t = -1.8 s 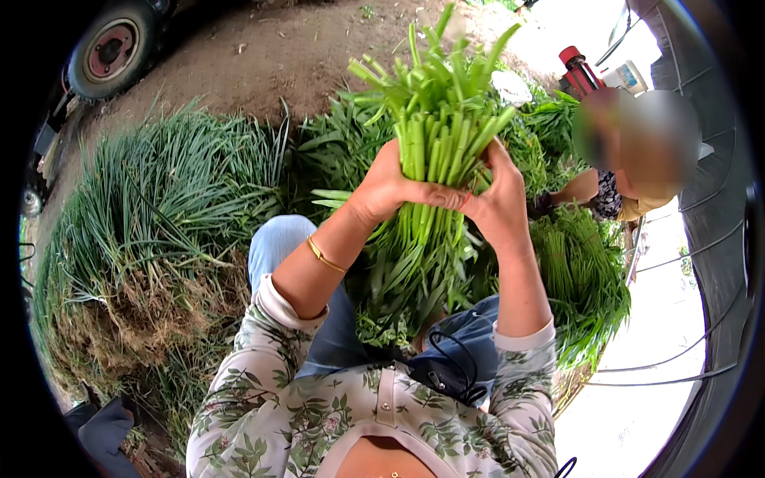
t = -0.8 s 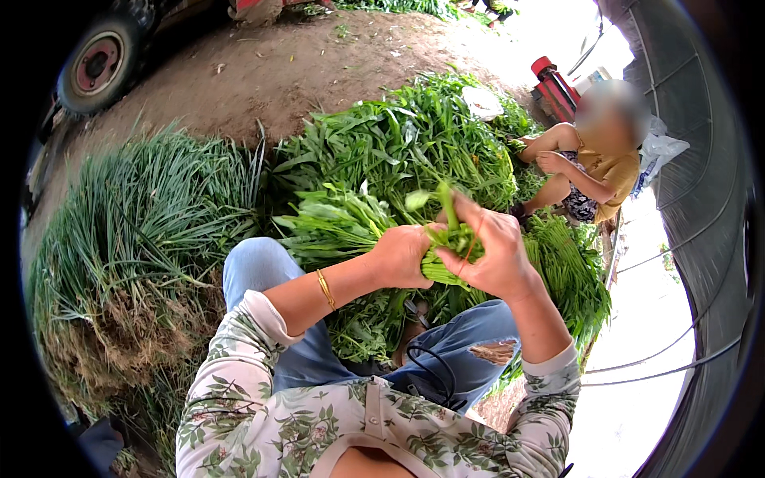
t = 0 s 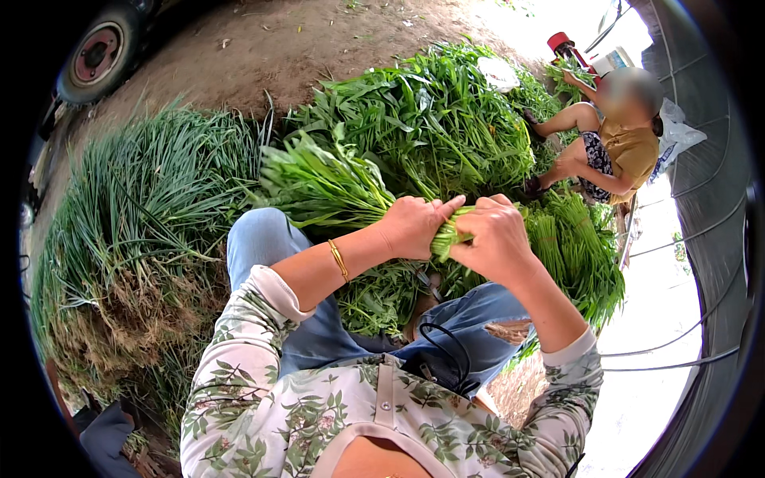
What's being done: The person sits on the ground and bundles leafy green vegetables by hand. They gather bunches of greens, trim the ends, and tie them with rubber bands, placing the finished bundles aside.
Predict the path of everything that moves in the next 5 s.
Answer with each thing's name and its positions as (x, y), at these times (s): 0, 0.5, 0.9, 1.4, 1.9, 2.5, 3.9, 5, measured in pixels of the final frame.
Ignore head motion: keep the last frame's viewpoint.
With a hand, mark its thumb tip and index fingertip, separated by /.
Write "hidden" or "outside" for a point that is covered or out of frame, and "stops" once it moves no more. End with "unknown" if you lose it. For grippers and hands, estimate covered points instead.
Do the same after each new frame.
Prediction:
bundle of water spinach with trimmed stems: (371, 213) (370, 198) (365, 191) (410, 199) (413, 205) (421, 216) (498, 209) (594, 378)
red rubber band: hidden hidden (430, 195) (474, 164) (458, 164) (473, 160) (594, 215) (615, 377)
left hand: (435, 244)/(459, 199) (437, 230)/(464, 186) (416, 211)/(434, 161) (436, 206)/(448, 152) (440, 215)/(455, 164) (448, 229)/(460, 174) (330, 82)/(347, 80) (339, 133)/(327, 117)
right hand: (458, 242)/(464, 238) (453, 256)/(457, 238) (433, 321)/(445, 319) (485, 190)/(485, 177) (477, 183)/(477, 185) (512, 179)/(490, 158) (577, 212)/(576, 205) (592, 388)/(625, 363)

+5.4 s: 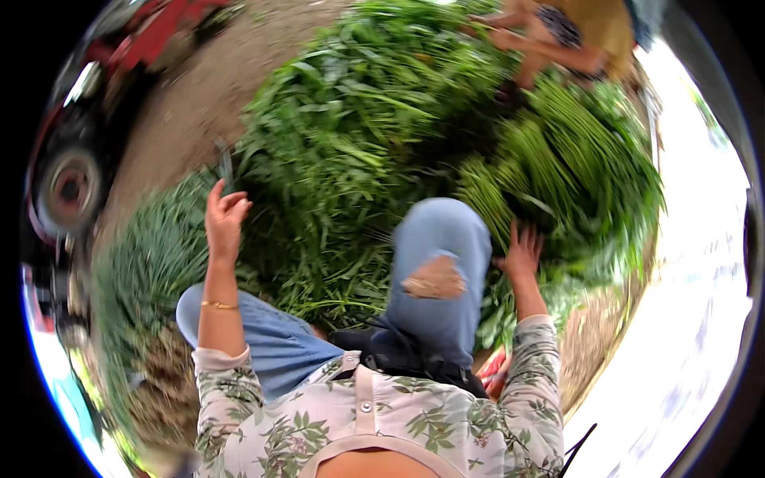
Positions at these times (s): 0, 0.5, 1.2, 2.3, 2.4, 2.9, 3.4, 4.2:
metal-tined hand comb: hidden (354, 263) (356, 233) (413, 210) (415, 197) (394, 223) (356, 281) (343, 289)
red rubber band: (559, 257) (487, 210) (487, 210) (487, 210) (487, 210) (487, 210) (487, 210) hidden
left hand: (238, 200)/(222, 182) (174, 221)/(164, 205) (236, 244)/(227, 236) (302, 261)/(307, 246) (295, 255)/(299, 239) (212, 214)/(215, 192) (275, 267)/(283, 232) (352, 261)/(357, 257)
right hand: (502, 252)/(523, 215) (520, 204)/(525, 193) (385, 248)/(392, 239) (446, 226)/(448, 218) (445, 218)/(448, 208) (394, 235)/(395, 232) (361, 284)/(363, 282) (383, 286)/(385, 274)

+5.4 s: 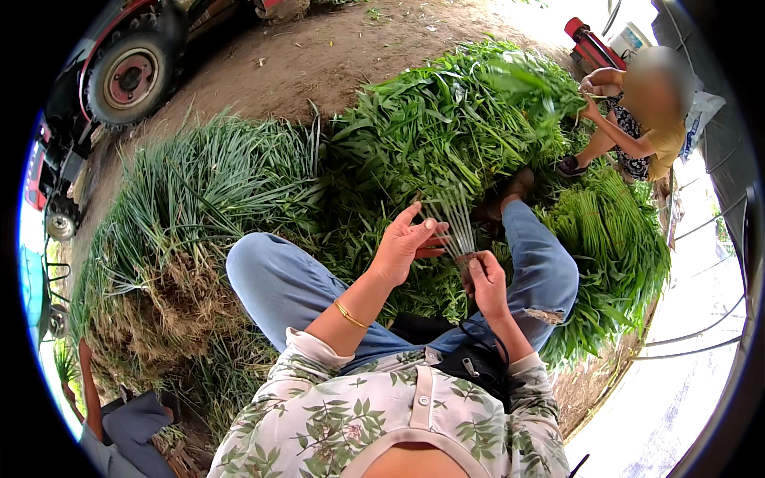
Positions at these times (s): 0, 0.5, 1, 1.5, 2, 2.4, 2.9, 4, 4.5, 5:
metal-tined hand comb: (461, 245) (464, 251) (446, 250) (450, 237) (456, 237) (451, 226) (579, 245) hidden hidden hidden
bunch of long leafy water spinach: hidden hidden hidden hidden hidden hidden hidden (505, 127) (524, 82) (485, 105)
left hand: (430, 218)/(422, 205) (421, 213)/(441, 216) (424, 214)/(431, 223) (453, 234)/(453, 242) (457, 250)/(452, 259) (453, 239)/(450, 245) (468, 238)/(462, 221) (420, 270)/(413, 275) (424, 269)/(414, 271) (428, 233)/(417, 228)
right hand: (471, 260)/(464, 262) (466, 266)/(456, 271) (453, 263)/(445, 268) (464, 226)/(463, 227) (479, 226)/(478, 227) (474, 225)/(470, 222) (577, 271)/(579, 266) (506, 155)/(509, 152) (559, 111)/(560, 105) (504, 144)/(515, 147)

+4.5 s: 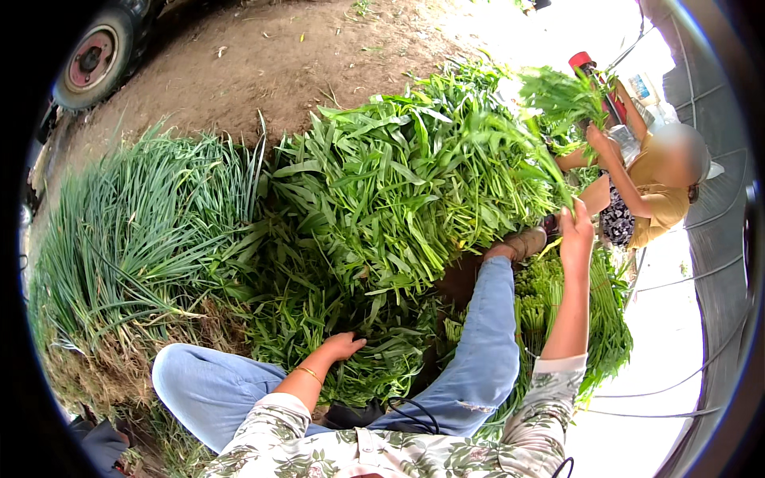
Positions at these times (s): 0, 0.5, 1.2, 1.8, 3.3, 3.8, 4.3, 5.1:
bunch of long leafy water spinach: (532, 155) (468, 158) (494, 136) (387, 213) (317, 285) (317, 282) (308, 294) (291, 280)
left hand: (365, 341)/(356, 337) (373, 316)/(362, 302) (378, 308)/(369, 294) (369, 281)/(366, 276) (318, 294)/(340, 291) (319, 297)/(338, 295) (308, 310)/(328, 307) (277, 313)/(304, 301)
right hand: (566, 208)/(568, 197) (482, 213)/(494, 217) (483, 194)/(483, 189) (381, 268)/(413, 234) (391, 276)/(399, 254) (330, 304)/(344, 297) (351, 267)/(370, 262) (341, 256)/(349, 259)

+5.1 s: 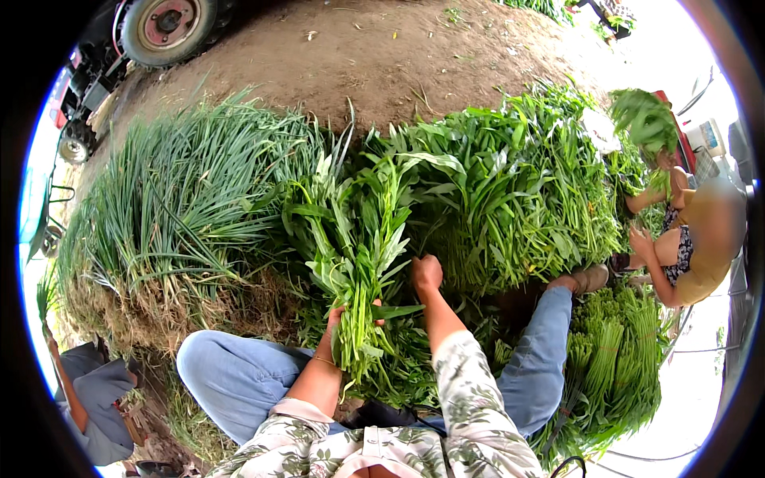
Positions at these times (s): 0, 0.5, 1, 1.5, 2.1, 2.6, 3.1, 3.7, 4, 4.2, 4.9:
bunch of long leafy water spinach: (361, 269) (434, 281) (433, 292) (421, 296) (415, 297) (417, 295) (423, 303) (412, 315) (420, 303) (419, 321) (426, 299)
left hand: (339, 298)/(369, 292) (421, 328)/(434, 335) (417, 315)/(423, 319) (399, 321)/(389, 317) (390, 307)/(390, 313) (396, 309)/(398, 307) (410, 333)/(417, 325) (417, 339)/(431, 331) (418, 339)/(432, 322) (404, 345)/(429, 331) (420, 351)/(429, 325)
right hand: (413, 255)/(419, 260) (435, 324)/(436, 309) (446, 317)/(437, 316) (424, 326)/(413, 325) (422, 328)/(412, 328) (425, 328)/(416, 325) (415, 334)/(414, 327) (420, 329)/(402, 335) (454, 312)/(448, 311) (447, 286)/(454, 288) (446, 314)/(437, 304)

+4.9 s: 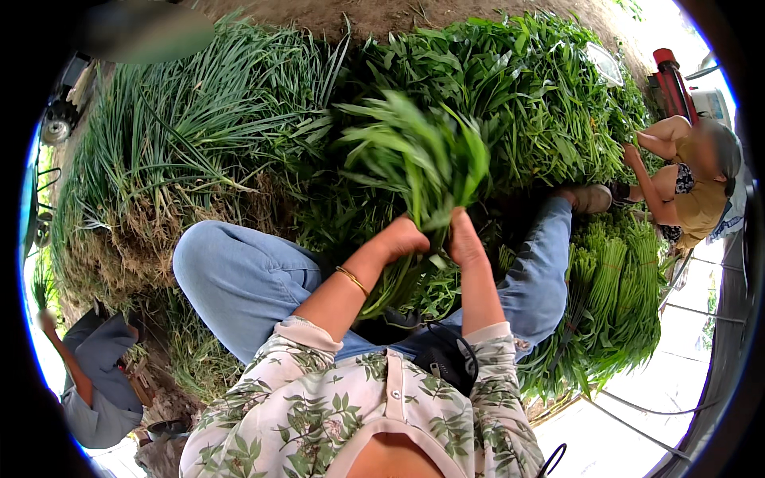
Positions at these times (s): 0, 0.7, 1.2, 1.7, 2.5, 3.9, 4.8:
metal-tined hand comb: (573, 324) (573, 324) (573, 324) (573, 324) (573, 324) (502, 220) (493, 212)
bunch of long leafy water spinach: (428, 191) (498, 179) (461, 146) (478, 147) (400, 86) (332, 103) (255, 85)
left hand: (424, 246)/(431, 220) (465, 245)/(437, 202) (475, 162)/(471, 132) (466, 222)/(501, 167) (390, 72)/(398, 59) (316, 78)/(355, 55) (179, 56)/(205, 40)
right hand: (450, 204)/(439, 198) (468, 198)/(486, 178) (421, 216)/(451, 172) (469, 167)/(476, 137) (538, 232)/(560, 207) (512, 240)/(502, 244) (501, 226)/(497, 240)

